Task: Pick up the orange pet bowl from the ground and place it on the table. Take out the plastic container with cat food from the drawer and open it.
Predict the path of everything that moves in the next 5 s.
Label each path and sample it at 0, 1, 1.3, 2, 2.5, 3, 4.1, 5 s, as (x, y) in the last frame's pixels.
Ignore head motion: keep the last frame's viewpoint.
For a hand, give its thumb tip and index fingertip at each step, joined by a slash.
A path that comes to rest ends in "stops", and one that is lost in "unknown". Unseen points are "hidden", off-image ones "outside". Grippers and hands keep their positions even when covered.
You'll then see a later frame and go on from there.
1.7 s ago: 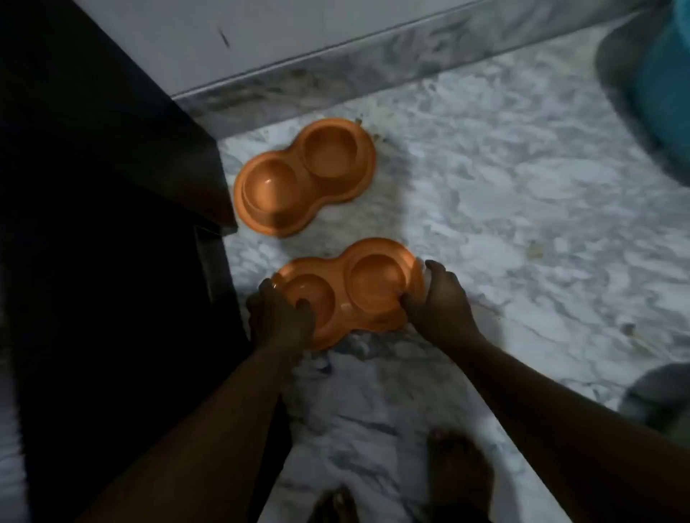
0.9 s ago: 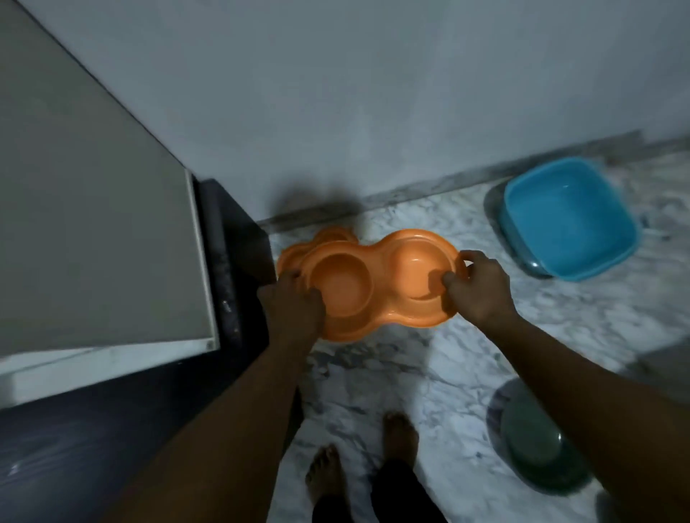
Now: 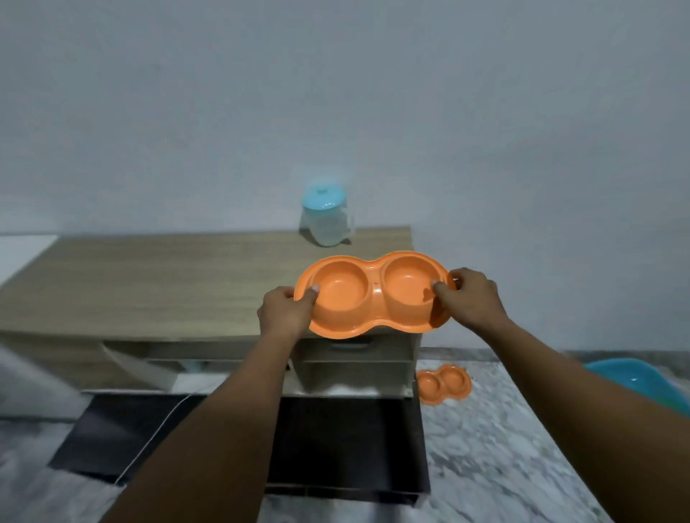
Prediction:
orange double pet bowl: (375, 292) (255, 275) stops
clear plastic cat food container: hidden hidden hidden hidden (339, 346) (348, 354) (245, 375) (125, 282)
clear container lid with blue seal: hidden hidden hidden hidden (340, 338) (350, 345) (252, 350) (136, 273)
left hand: (315, 282)/(304, 293) (213, 270)/(197, 276) (211, 270)/(199, 275) (249, 317)/(252, 322) (322, 365)/(316, 362) (327, 343)/(324, 343) (218, 361)/(218, 378) (116, 284)/(113, 289)
right hand: (432, 279)/(444, 279) (290, 268)/(306, 269) (287, 270)/(305, 271) (326, 325)/(329, 330) (372, 364)/(373, 363) (374, 347)/(373, 346) (289, 354)/(293, 351) (160, 283)/(171, 279)

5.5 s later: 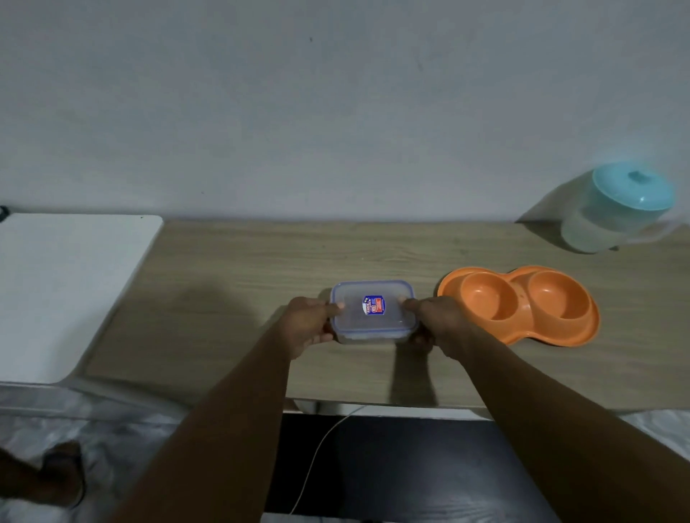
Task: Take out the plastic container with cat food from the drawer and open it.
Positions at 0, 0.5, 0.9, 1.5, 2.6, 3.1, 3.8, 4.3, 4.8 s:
clear container lid with blue seal: (373, 306) (375, 305) (377, 305) (383, 310) (379, 283) (331, 239) (313, 315) (315, 321) (310, 320)
left hand: (343, 307)/(339, 313) (344, 302)/(338, 310) (350, 314)/(343, 305) (377, 311)/(365, 323) (339, 287)/(340, 278) (278, 251)/(286, 253) (277, 311)/(278, 314) (288, 298)/(285, 292) (363, 309)/(363, 316)
right hand: (401, 299)/(412, 319) (397, 300)/(409, 314) (399, 297)/(412, 299) (392, 266)/(402, 264) (427, 271)/(412, 270) (372, 243)/(369, 252) (337, 309)/(347, 296) (367, 273)/(375, 263) (411, 307)/(406, 308)

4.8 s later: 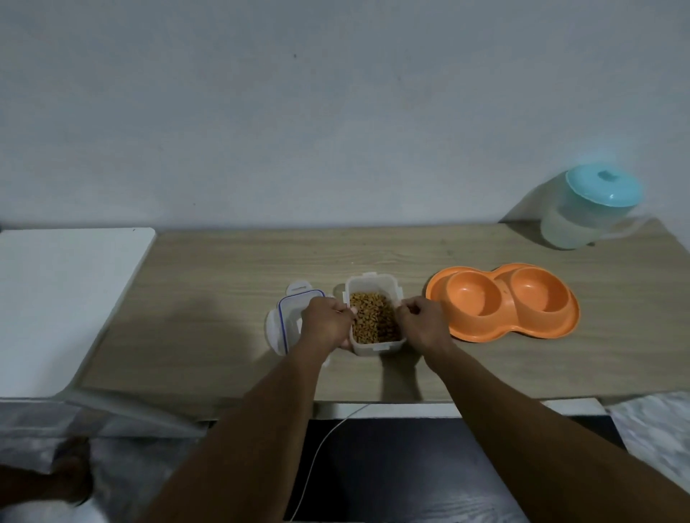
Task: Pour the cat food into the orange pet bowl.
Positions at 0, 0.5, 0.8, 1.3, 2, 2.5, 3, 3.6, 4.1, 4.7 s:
clear plastic cat food container: (374, 314) (445, 251) (534, 261) (576, 286) (539, 277) (529, 275) stops
left hand: (354, 310)/(354, 316) (417, 246)/(415, 252) (500, 256)/(496, 266) (499, 338)/(462, 288) (484, 328)/(453, 283) stops
right hand: (400, 307)/(396, 308) (474, 237)/(459, 233) (568, 244)/(545, 242) (604, 265)/(586, 265) (559, 247)/(546, 248) (543, 241)/(537, 241) (526, 239)/(525, 238) (524, 239)/(523, 239) stops

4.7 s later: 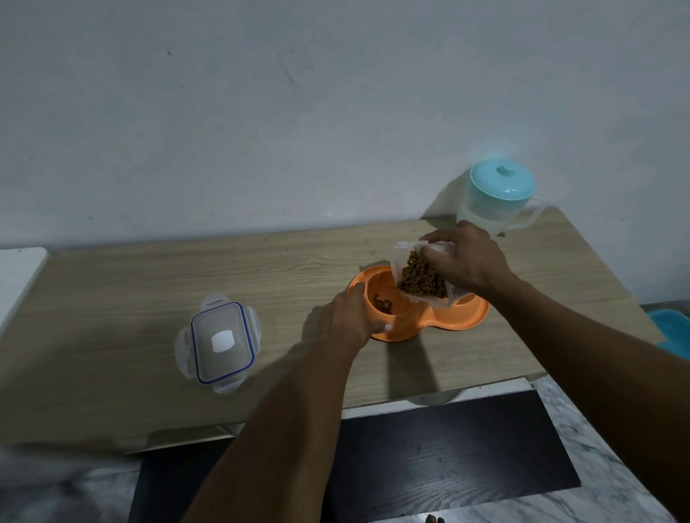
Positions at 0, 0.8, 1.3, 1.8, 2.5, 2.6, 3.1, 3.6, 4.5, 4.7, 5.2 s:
clear plastic cat food container: (425, 273) (423, 271) (420, 271) (424, 269) (416, 273) (415, 273) (406, 280) (368, 273) (310, 317) (311, 317) (303, 317)
left hand: (397, 325)/(369, 284) (395, 323)/(368, 285) (393, 323)/(368, 286) (398, 325)/(371, 286) (399, 326)/(371, 287) (397, 328)/(371, 289) (390, 325)/(367, 283) (340, 268)/(341, 278) (285, 315)/(285, 317) (285, 314)/(285, 315) (370, 282)/(353, 266)
right hand: (420, 241)/(424, 236) (414, 238)/(420, 238) (409, 239)/(417, 237) (423, 233)/(430, 238) (443, 268)/(431, 270) (441, 271)/(429, 271) (436, 278)/(424, 273) (399, 269)/(386, 265) (331, 327)/(329, 314) (331, 325)/(330, 313) (417, 271)/(415, 281)

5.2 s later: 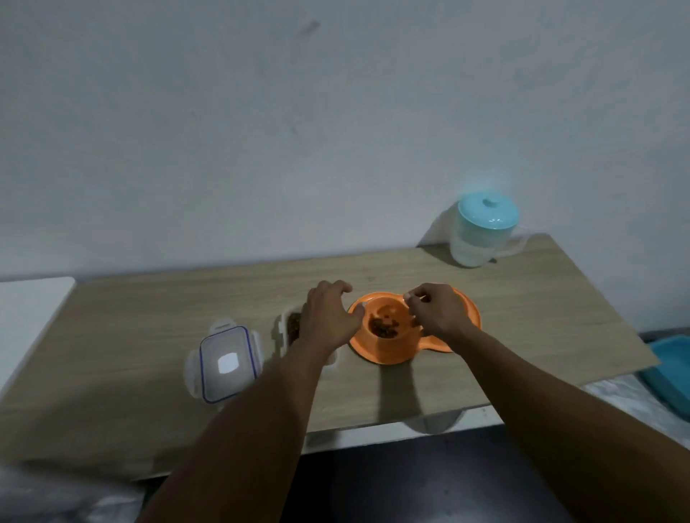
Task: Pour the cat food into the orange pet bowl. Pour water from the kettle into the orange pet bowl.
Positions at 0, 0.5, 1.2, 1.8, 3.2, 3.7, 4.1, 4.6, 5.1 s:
water pitcher with blue lid: (482, 229) (482, 229) (483, 226) (501, 242) (502, 239) (504, 232) (489, 258) (497, 247) (482, 238)
left hand: (365, 306)/(351, 291) (464, 333)/(430, 278) (465, 330)/(427, 280) (438, 339)/(417, 305) (430, 341)/(411, 301) stops
right hand: (408, 295)/(407, 304) (518, 237)/(509, 250) (518, 197)/(496, 218) (520, 213)/(514, 217) (513, 209)/(512, 212) (516, 200)/(513, 203) (504, 227)/(497, 234) (521, 216)/(510, 223) (506, 208)/(497, 219)

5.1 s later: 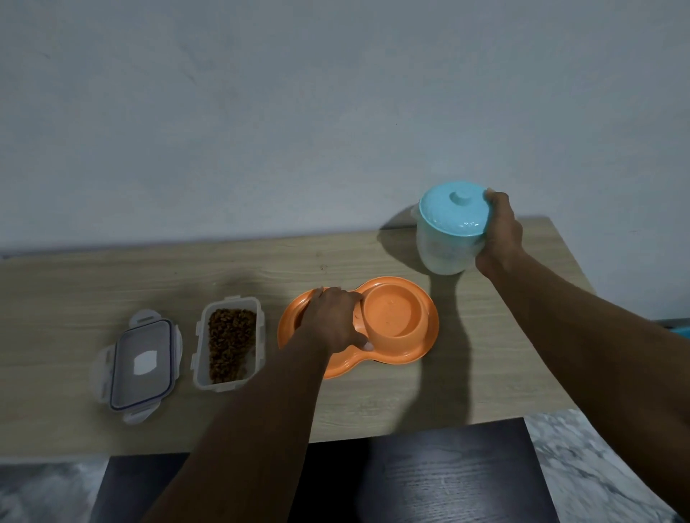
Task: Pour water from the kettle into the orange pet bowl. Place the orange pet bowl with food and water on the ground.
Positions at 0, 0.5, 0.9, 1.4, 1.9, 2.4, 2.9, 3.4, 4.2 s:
orange double pet bowl: (359, 325) (358, 325) (360, 325) (360, 325) (400, 320) (602, 388) outside outside outside
left hand: (374, 350)/(361, 298) (377, 347)/(362, 296) (312, 311)/(297, 295) (287, 334)/(289, 325) (312, 307)/(316, 305) (485, 359)/(481, 353) outside outside (662, 339)/(658, 335)
right hand: (481, 191)/(473, 203) (499, 192)/(484, 215) (435, 295)/(442, 299) (436, 307)/(437, 309) (490, 314)/(490, 316) outside outside outside outside

